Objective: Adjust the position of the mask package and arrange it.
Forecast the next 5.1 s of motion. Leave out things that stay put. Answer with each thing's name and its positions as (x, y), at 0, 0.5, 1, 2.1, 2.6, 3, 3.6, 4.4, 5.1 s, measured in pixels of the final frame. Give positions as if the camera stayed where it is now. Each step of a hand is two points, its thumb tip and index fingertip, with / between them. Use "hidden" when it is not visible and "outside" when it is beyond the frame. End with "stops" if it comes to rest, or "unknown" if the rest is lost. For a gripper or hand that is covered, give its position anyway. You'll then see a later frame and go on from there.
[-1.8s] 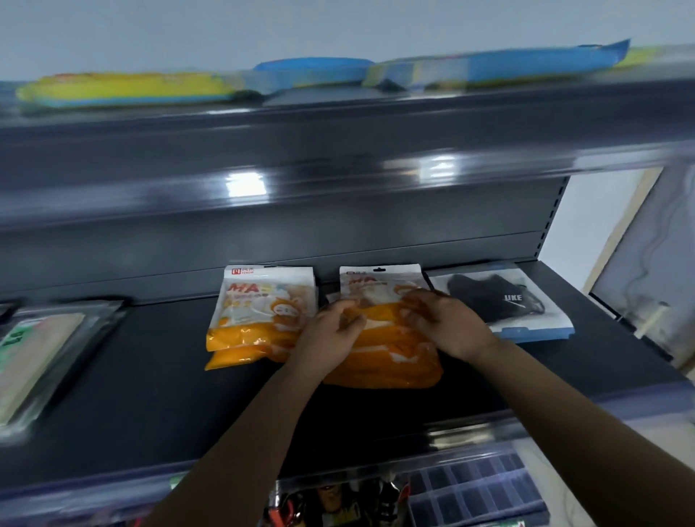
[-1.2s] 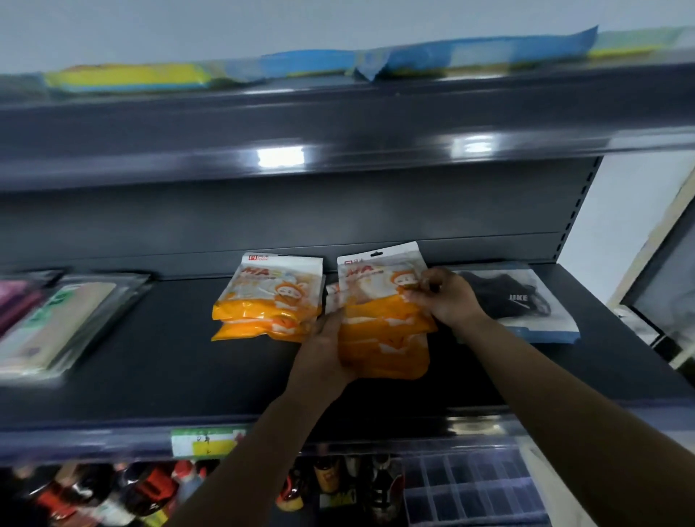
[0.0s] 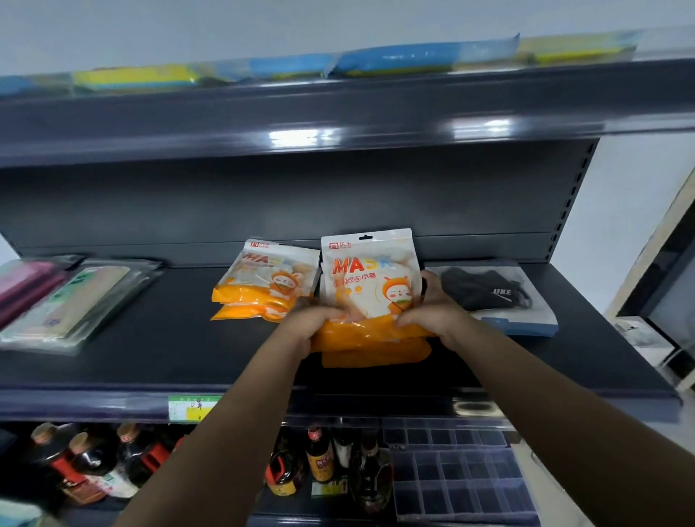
orange and white mask packs: (371, 297) (372, 262) (365, 297) (270, 235) (259, 247) (261, 248) (289, 251) (329, 251) (325, 250)
orange and white mask packs: (266, 283) (266, 283) (266, 283) (266, 283) (266, 283) (266, 283) (277, 304) (317, 306) (313, 304)
left hand: (356, 313)/(338, 299) (347, 303)/(317, 247) (356, 316)/(322, 258) (247, 229)/(249, 234) (228, 228)/(242, 242) (211, 232)/(233, 243) (256, 244)/(274, 254) (291, 230)/(308, 253) (292, 217)/(310, 234)
right hand: (393, 324)/(412, 276) (387, 299)/(412, 245) (382, 335)/(399, 276) (268, 226)/(303, 228) (273, 227)/(280, 243) (312, 226)/(319, 237) (334, 239)/(311, 258) (385, 224)/(359, 243) (363, 213)/(343, 236)

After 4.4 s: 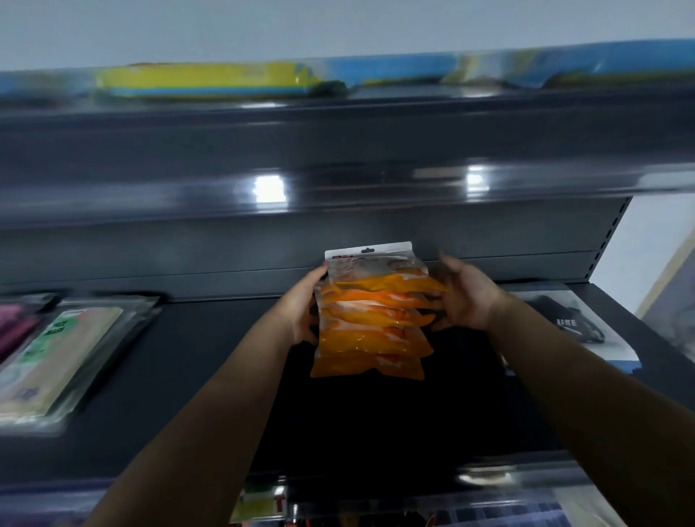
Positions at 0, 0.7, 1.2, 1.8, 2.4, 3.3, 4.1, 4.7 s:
orange and white mask packs: (369, 353) (368, 352) (367, 354) (378, 357) (345, 353) (376, 356) (376, 357) (370, 357)
left hand: (329, 261)/(347, 286) (331, 246)/(353, 265) (310, 281)/(294, 267) (360, 309)/(359, 276) (374, 286)/(388, 265) (387, 310)/(349, 258) (362, 298)/(347, 290) (346, 311)/(333, 290)
right hand: (436, 251)/(406, 272) (409, 238)/(384, 264) (426, 262)/(426, 258) (382, 302)/(385, 270) (403, 385)/(362, 363) (390, 294)/(411, 263) (395, 295)/(403, 290) (375, 294)/(384, 288)

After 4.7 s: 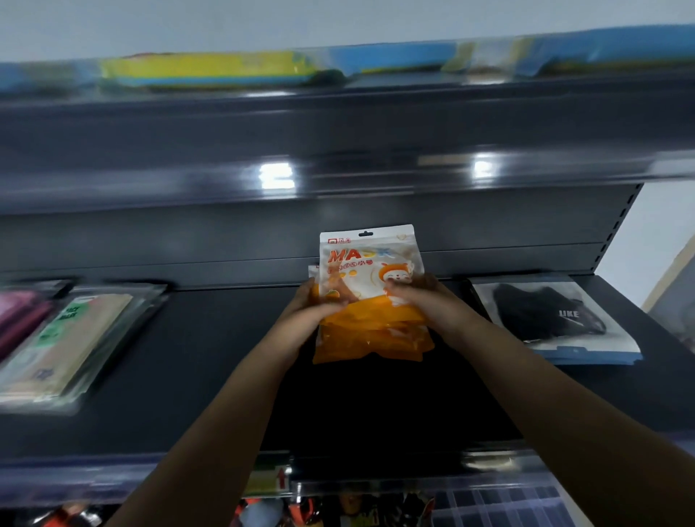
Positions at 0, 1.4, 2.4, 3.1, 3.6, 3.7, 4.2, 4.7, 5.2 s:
beige face mask packs with green label: (74, 342) (74, 342) (74, 342) (74, 342) (74, 342) (74, 342) (58, 340) (132, 336) (215, 329)
left hand: (349, 299)/(336, 279) (360, 301)/(350, 264) (533, 368)/(518, 337) (401, 338)/(384, 305) (107, 386)/(91, 364) (71, 381)/(58, 359) (35, 357)/(36, 350) (112, 368)/(119, 343) (197, 370)/(200, 335)
right hand: (377, 283)/(387, 277) (376, 342)/(396, 269) (551, 366)/(548, 317) (447, 355)/(434, 333) (167, 403)/(179, 355) (131, 399)/(149, 353) (53, 372)/(114, 328) (133, 369)/(171, 333) (214, 364)/(251, 328)

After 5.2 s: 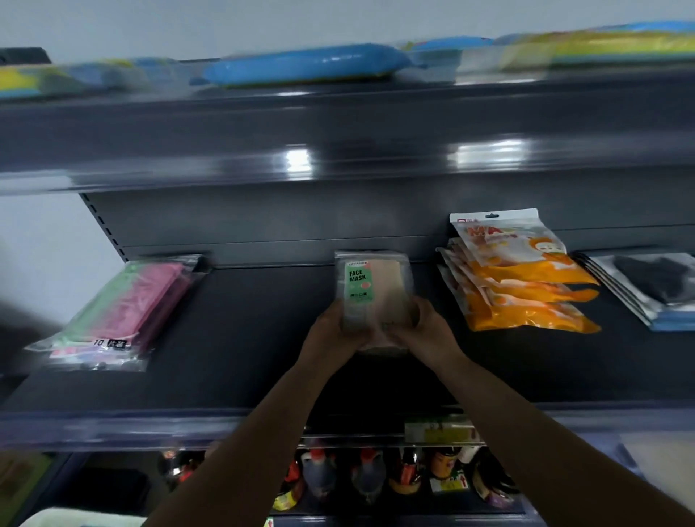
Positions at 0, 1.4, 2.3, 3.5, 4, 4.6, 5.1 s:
pink and green mask packs: (122, 311) (160, 305) (223, 303) (208, 302) stops
left hand: (372, 334)/(361, 304) (69, 330)/(60, 322) (149, 331)/(151, 322) (377, 338)/(363, 281) (511, 362)/(474, 318) (511, 317)/(475, 287) (502, 307)/(471, 283)
right hand: (386, 330)/(404, 299) (112, 336)/(164, 307) (176, 331)/(204, 318) (422, 350)/(437, 299) (565, 372)/(576, 337) (569, 327)/(577, 311) (557, 318)/(563, 295)

